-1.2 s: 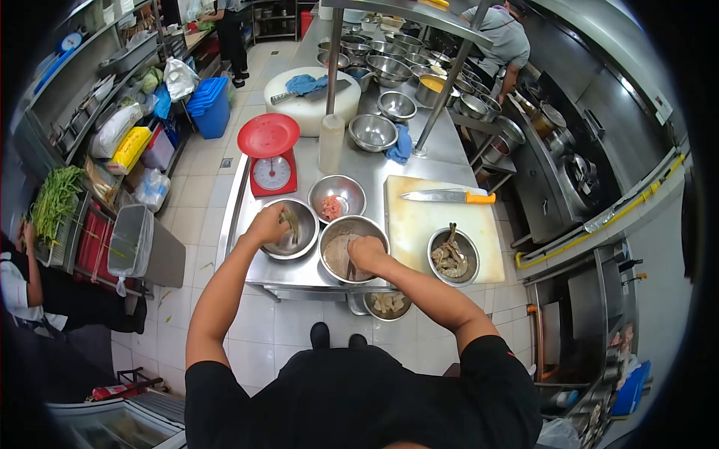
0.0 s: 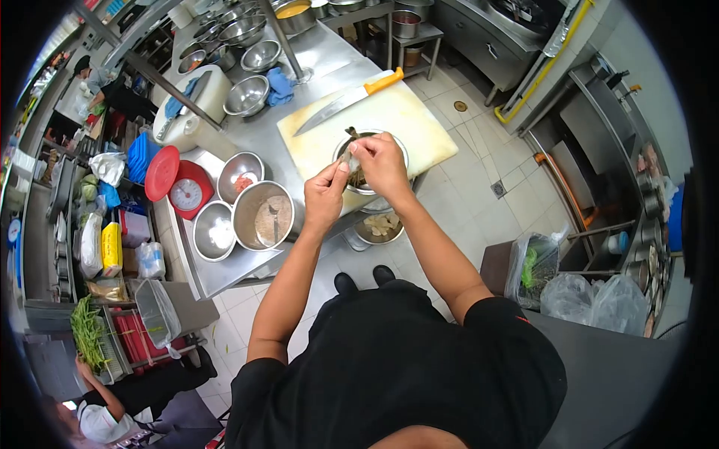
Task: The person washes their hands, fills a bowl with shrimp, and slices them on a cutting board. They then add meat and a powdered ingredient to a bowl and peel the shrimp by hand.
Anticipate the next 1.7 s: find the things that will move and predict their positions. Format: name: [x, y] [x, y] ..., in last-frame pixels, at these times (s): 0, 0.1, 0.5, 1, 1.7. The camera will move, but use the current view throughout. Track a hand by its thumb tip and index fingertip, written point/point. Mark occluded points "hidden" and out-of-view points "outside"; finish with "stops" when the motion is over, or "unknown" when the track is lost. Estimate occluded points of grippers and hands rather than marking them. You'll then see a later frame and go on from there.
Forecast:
raw grey shrimp: [352, 161] [358, 158] [363, 154] [357, 147] [345, 168]
left hand: [344, 165]/[346, 156] [354, 162]/[358, 154] [356, 159]/[366, 154] [354, 153]/[360, 147] [307, 176]/[303, 165]
right hand: [351, 149]/[353, 150] [361, 150]/[361, 148] [371, 149]/[372, 141] [366, 146]/[362, 139] [394, 153]/[390, 148]

